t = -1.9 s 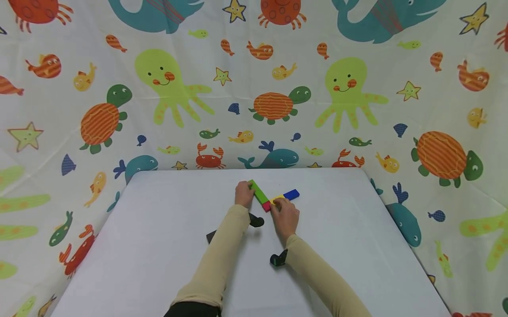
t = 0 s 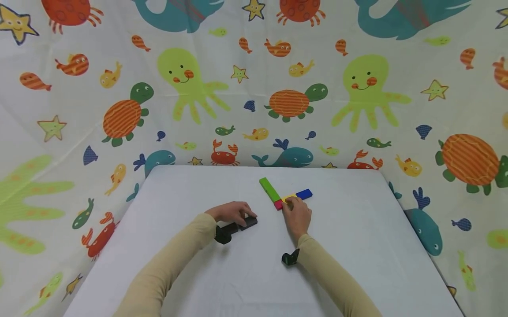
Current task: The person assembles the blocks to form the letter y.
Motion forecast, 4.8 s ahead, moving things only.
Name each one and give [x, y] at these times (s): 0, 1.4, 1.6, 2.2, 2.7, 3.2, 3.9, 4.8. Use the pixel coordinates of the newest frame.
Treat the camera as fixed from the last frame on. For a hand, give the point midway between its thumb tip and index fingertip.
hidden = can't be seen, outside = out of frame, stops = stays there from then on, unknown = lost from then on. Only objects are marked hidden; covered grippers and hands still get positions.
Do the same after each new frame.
dark gray rectangular block: [248, 223] [260, 217] [260, 217] [264, 212] [267, 210] stops
left hand: [246, 222] [257, 220] [258, 220] [260, 214] [264, 211] stops

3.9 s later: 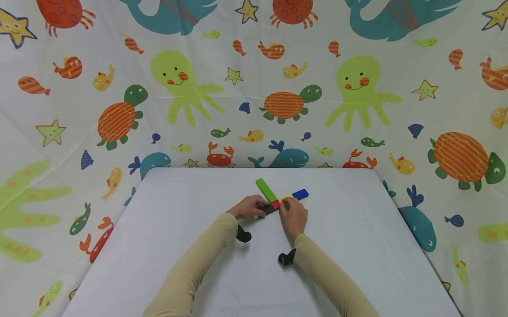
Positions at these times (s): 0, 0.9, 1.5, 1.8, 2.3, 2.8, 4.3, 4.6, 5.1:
dark gray rectangular block: [228, 230] [228, 230] [228, 230] [228, 230] [224, 232] [228, 233] [242, 225] [244, 225] [247, 219]
left hand: [264, 211] [264, 211] [262, 210] [256, 212] [224, 232] [227, 236] [240, 228] [242, 227] [244, 221]

